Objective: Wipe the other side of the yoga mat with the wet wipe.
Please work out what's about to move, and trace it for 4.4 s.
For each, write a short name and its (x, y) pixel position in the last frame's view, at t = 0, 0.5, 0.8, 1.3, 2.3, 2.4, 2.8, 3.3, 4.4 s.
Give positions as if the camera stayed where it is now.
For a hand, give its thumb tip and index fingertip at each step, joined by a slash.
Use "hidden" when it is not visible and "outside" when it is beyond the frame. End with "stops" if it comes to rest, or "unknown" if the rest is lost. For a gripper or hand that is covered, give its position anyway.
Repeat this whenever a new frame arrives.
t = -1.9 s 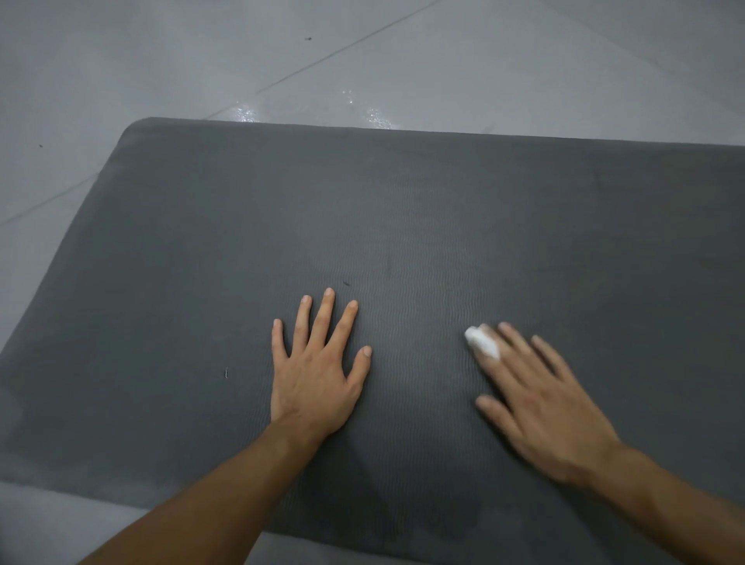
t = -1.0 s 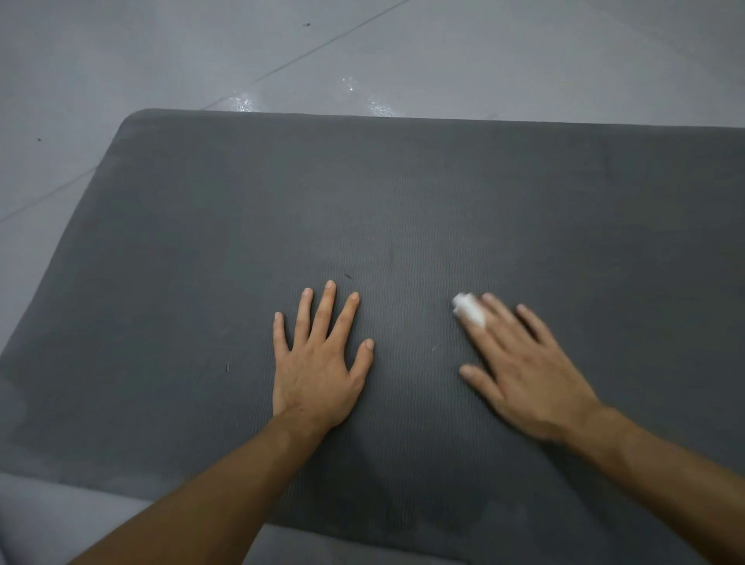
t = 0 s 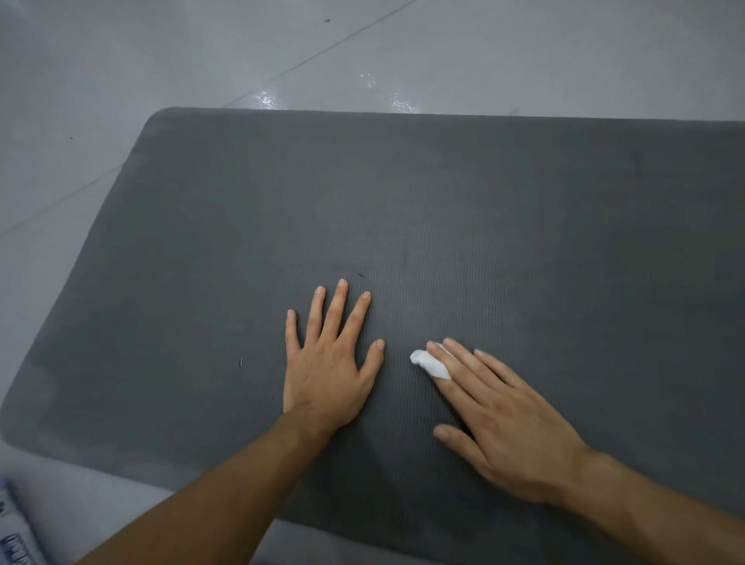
crumpled white wet wipe: (431, 363) (581, 234) (479, 280) (484, 312) (462, 387) (504, 349) (622, 287) (450, 455) (479, 429)
left hand: (375, 339)/(361, 291) (376, 338)/(362, 291) (376, 339)/(362, 291) (376, 339)/(362, 291) (376, 339)/(363, 291) (376, 339)/(363, 290) (377, 336)/(367, 287) (395, 330)/(384, 285) (395, 332)/(383, 285)
right hand: (437, 421)/(431, 356) (554, 268)/(579, 235) (468, 328)/(477, 271) (482, 362)/(480, 303) (468, 455)/(463, 379) (502, 411)/(505, 344) (592, 339)/(613, 287) (463, 549)/(454, 455) (491, 503)/(474, 426)

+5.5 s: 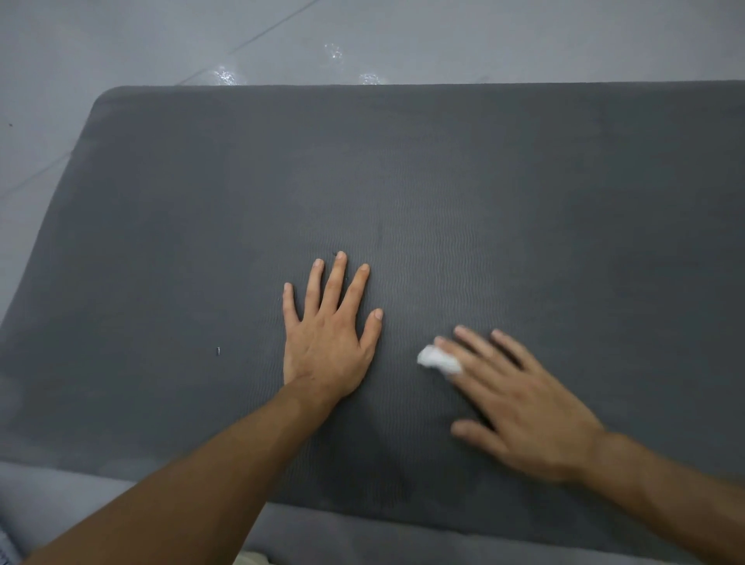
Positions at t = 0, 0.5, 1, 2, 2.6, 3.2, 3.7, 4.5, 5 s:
crumpled white wet wipe: (439, 360) (537, 205) (463, 244) (431, 244) (517, 222) (516, 255) (510, 296) (587, 239) (473, 363)
right hand: (451, 418)/(441, 352) (517, 250)/(529, 202) (464, 293)/(460, 244) (437, 288)/(430, 239) (507, 274)/(511, 220) (519, 304)/(516, 246) (505, 362)/(498, 294) (573, 293)/(582, 235) (486, 430)/(473, 361)

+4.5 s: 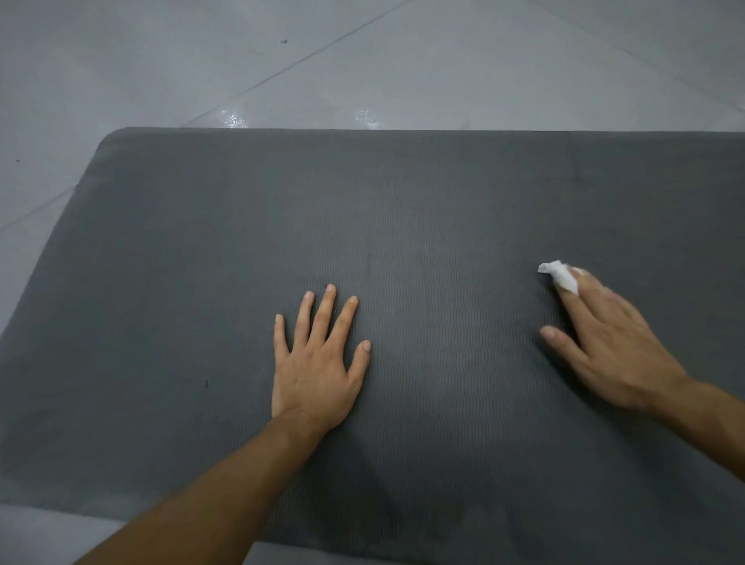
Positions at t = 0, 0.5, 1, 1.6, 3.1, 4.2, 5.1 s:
crumpled white wet wipe: (560, 275) (457, 394) (574, 262) (461, 366) (517, 227) (457, 291) (479, 301)
right hand: (549, 325)/(556, 270) (471, 462)/(458, 391) (560, 308)/(573, 259) (474, 426)/(465, 361) (499, 265)/(516, 222) (456, 345)/(456, 290) (474, 359)/(476, 302)

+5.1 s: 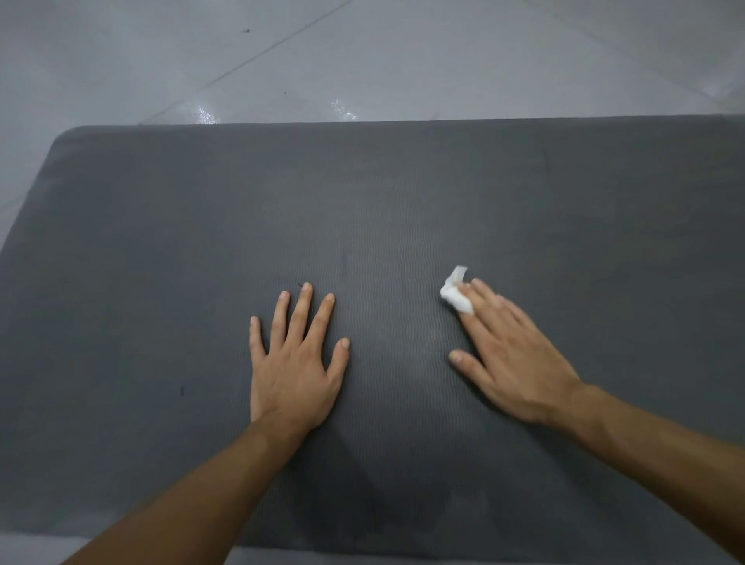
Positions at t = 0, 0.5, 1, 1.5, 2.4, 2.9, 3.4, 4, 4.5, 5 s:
crumpled white wet wipe: (455, 292) (455, 338) (480, 316) (463, 354) (440, 433) (513, 257) (412, 362) (419, 288) (485, 261) (419, 397)
right hand: (452, 351)/(453, 294) (468, 393)/(460, 331) (481, 379)/(474, 317) (481, 409)/(469, 346) (470, 507)/(447, 430) (503, 308)/(509, 257) (438, 414)/(426, 352) (426, 347)/(420, 293) (487, 309)/(492, 256) (439, 496)/(422, 398)

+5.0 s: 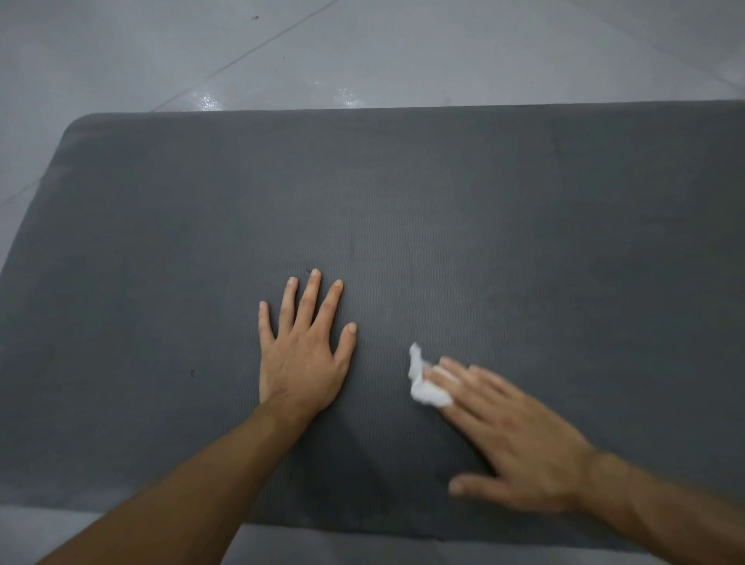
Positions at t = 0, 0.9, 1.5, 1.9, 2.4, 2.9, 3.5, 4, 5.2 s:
crumpled white wet wipe: (426, 382) (497, 306) (474, 259) (415, 263) (390, 328) (313, 292) (338, 305) (249, 358) (122, 359)
left hand: (348, 323)/(332, 280) (347, 323)/(333, 280) (347, 323)/(332, 281) (335, 327)/(327, 292) (380, 346)/(386, 303) (325, 327)/(313, 279) (354, 366)/(349, 311) (245, 414)/(242, 359) (167, 402)/(145, 356)
right hand: (445, 478)/(429, 383) (503, 369)/(499, 308) (472, 306)/(480, 259) (394, 325)/(407, 271) (432, 340)/(422, 334) (458, 307)/(463, 263) (407, 284)/(422, 239) (406, 286)/(424, 240) (306, 315)/(311, 268)

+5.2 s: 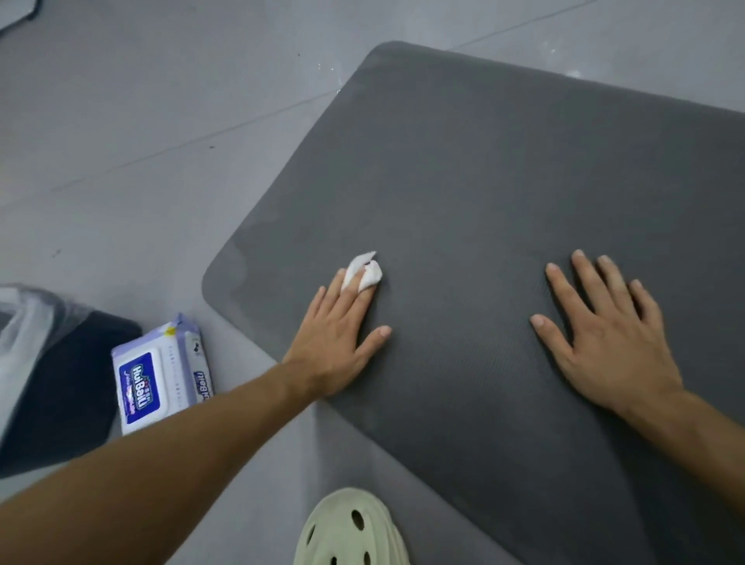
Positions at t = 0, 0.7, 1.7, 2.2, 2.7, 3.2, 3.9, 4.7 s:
crumpled white wet wipe: (363, 271) (359, 202) (398, 189) (476, 283) (419, 237) (422, 248) (498, 319) (466, 291)
left hand: (385, 327)/(374, 277) (383, 241)/(368, 209) (422, 226)/(398, 189) (457, 332)/(468, 284) (430, 297)/(424, 243) (421, 291)/(415, 247) (495, 389)/(501, 322) (470, 365)/(473, 300)

